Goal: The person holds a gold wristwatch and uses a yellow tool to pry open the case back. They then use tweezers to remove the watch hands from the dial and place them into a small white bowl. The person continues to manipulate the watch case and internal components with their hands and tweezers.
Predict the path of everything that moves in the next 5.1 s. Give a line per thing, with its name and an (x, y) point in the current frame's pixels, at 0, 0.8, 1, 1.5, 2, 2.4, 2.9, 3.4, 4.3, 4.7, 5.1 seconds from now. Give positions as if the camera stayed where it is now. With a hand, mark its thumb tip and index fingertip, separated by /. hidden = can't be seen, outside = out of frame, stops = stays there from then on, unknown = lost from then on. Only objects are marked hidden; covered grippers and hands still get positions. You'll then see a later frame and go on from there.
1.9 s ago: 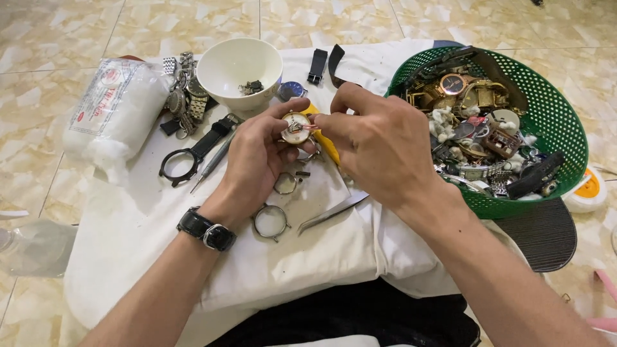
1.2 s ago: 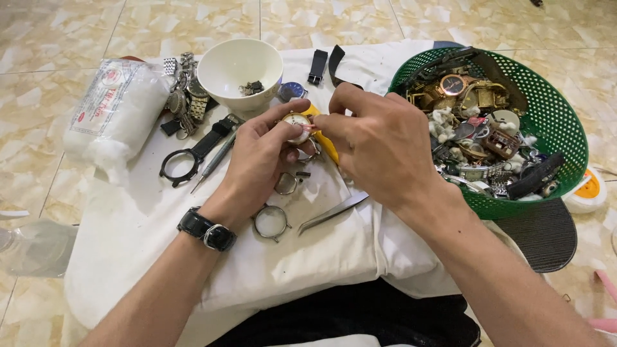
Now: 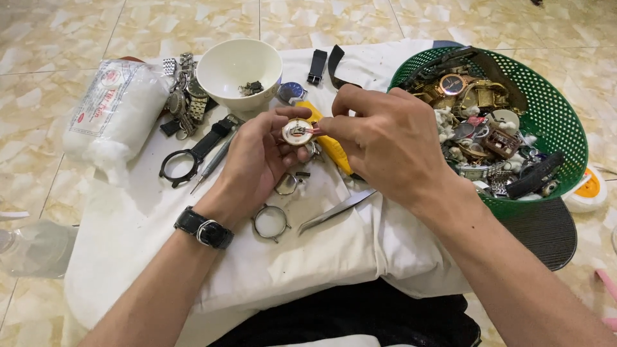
gold wristwatch case: (297, 132) (299, 131) (300, 127) (300, 129) (301, 130) (302, 131) (302, 131) (298, 128) (294, 127) (283, 121) (288, 122)
pink tweezers: (317, 131) (343, 128) (340, 126) (340, 127) (340, 128) (341, 129) (341, 129) (341, 127) (343, 131) (354, 144) (313, 178)
left hand: (281, 120)/(307, 112) (298, 125)/(311, 109) (300, 123)/(310, 106) (299, 126)/(310, 107) (300, 127)/(310, 108) (299, 126)/(311, 109) (297, 129)/(312, 113) (296, 126)/(308, 108) (290, 119)/(301, 104) (281, 117)/(286, 100) (286, 117)/(293, 102)
right hand: (329, 125)/(320, 129) (329, 127)/(324, 123) (330, 127)/(322, 120) (331, 128)/(324, 122) (332, 128)/(324, 123) (332, 128)/(323, 124) (331, 130)/(321, 126) (330, 131)/(318, 125) (330, 130)/(319, 123) (340, 148)/(332, 142) (321, 190)/(302, 183)

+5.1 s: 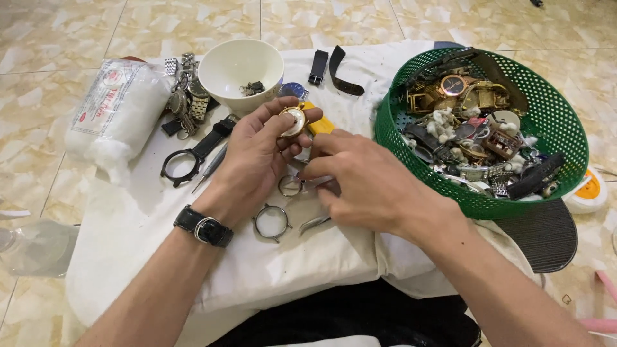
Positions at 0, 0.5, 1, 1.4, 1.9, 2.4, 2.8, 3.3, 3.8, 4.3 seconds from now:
gold wristwatch case: (291, 121) (293, 124) (296, 125) (297, 126) (299, 128) (299, 130) (286, 120) (280, 114) stops
pink tweezers: (316, 177) (328, 133) (338, 131) (339, 131) (337, 131) (333, 131) (342, 146) (331, 182) (315, 193) (315, 193)
left hand: (290, 117)/(297, 102) (293, 118)/(300, 103) (295, 121)/(303, 105) (295, 122)/(304, 106) (296, 123)/(305, 108) (297, 125)/(306, 110) (283, 114)/(288, 98) (277, 108)/(287, 94) (284, 113)/(290, 99) (280, 109)/(288, 93)
right hand: (324, 189)/(305, 183) (324, 136)/(318, 136) (338, 134)/(329, 131) (334, 135)/(322, 128) (337, 136)/(326, 129) (339, 136)/(328, 133) (337, 153)/(330, 149) (331, 188)/(308, 181) (319, 197)/(322, 202) (312, 173)/(317, 173)

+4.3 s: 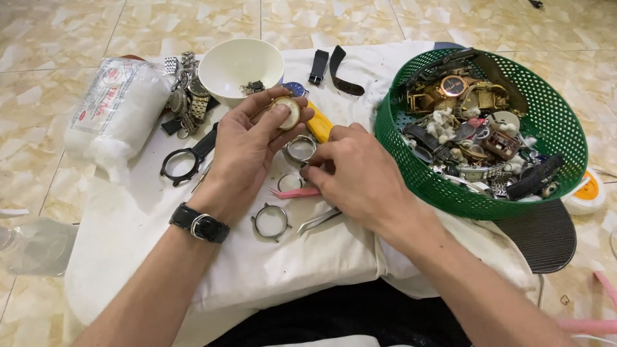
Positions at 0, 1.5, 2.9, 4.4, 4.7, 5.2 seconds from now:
gold wristwatch case: (284, 114) (293, 120) (295, 124) (297, 126) (303, 124) (308, 118)
left hand: (280, 108)/(288, 92) (290, 114)/(300, 97) (294, 118)/(304, 102) (294, 120)/(304, 103) (289, 130)/(307, 101) (303, 135)/(310, 93)
right hand: (311, 172)/(317, 172) (316, 122)/(315, 114) (307, 117)/(308, 117) (307, 119)/(307, 119) (315, 118)/(315, 120) (321, 111)/(320, 113)

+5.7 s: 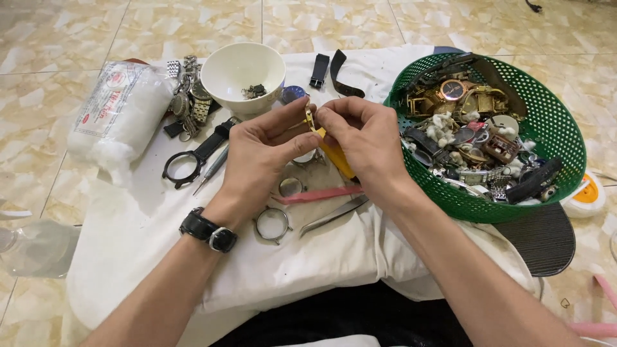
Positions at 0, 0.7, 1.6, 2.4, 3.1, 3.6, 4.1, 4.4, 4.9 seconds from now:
left hand: (313, 144)/(308, 101) (333, 141)/(311, 99) stops

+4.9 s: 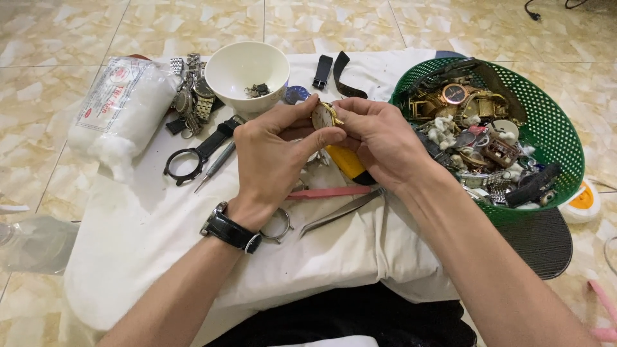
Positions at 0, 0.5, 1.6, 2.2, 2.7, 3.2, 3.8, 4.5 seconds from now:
gold wristwatch case: (324, 117) (324, 117) (324, 117) (325, 115) (325, 116) (318, 102) (307, 111) (303, 116)
left hand: (339, 137)/(320, 98) (339, 137)/(320, 97) (340, 137)/(320, 97) (340, 134)/(320, 97) (339, 133)/(321, 97) (327, 124)/(314, 80) (305, 112)/(309, 91) (298, 108)/(308, 92)
right hand: (334, 111)/(325, 111) (336, 111)/(325, 110) (336, 111)/(326, 110) (336, 112)/(327, 110) (336, 112)/(326, 110) (331, 104)/(328, 106) (322, 104)/(322, 104) (317, 108)/(313, 103)

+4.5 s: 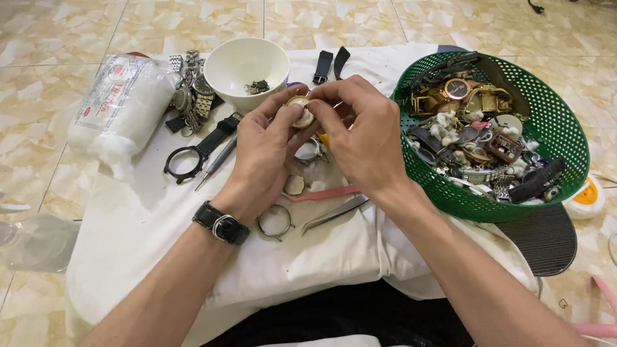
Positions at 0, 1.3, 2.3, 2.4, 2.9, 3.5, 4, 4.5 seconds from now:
gold wristwatch case: (301, 113) (311, 115) (311, 115) (311, 115) (312, 118) (315, 116) (321, 110) (320, 107)
left hand: (296, 105)/(306, 89) (301, 112)/(305, 96) (301, 111)/(309, 99) (302, 110)/(312, 98) (301, 114)/(308, 102) (306, 116)/(312, 103) (324, 138)/(318, 96) (325, 134)/(314, 96)
right hand: (314, 105)/(310, 100) (314, 104)/(314, 99) (319, 105)/(308, 93) (320, 105)/(309, 82) (316, 107)/(310, 83) (319, 107)/(309, 92) (325, 103)/(314, 90) (325, 99)/(316, 89)

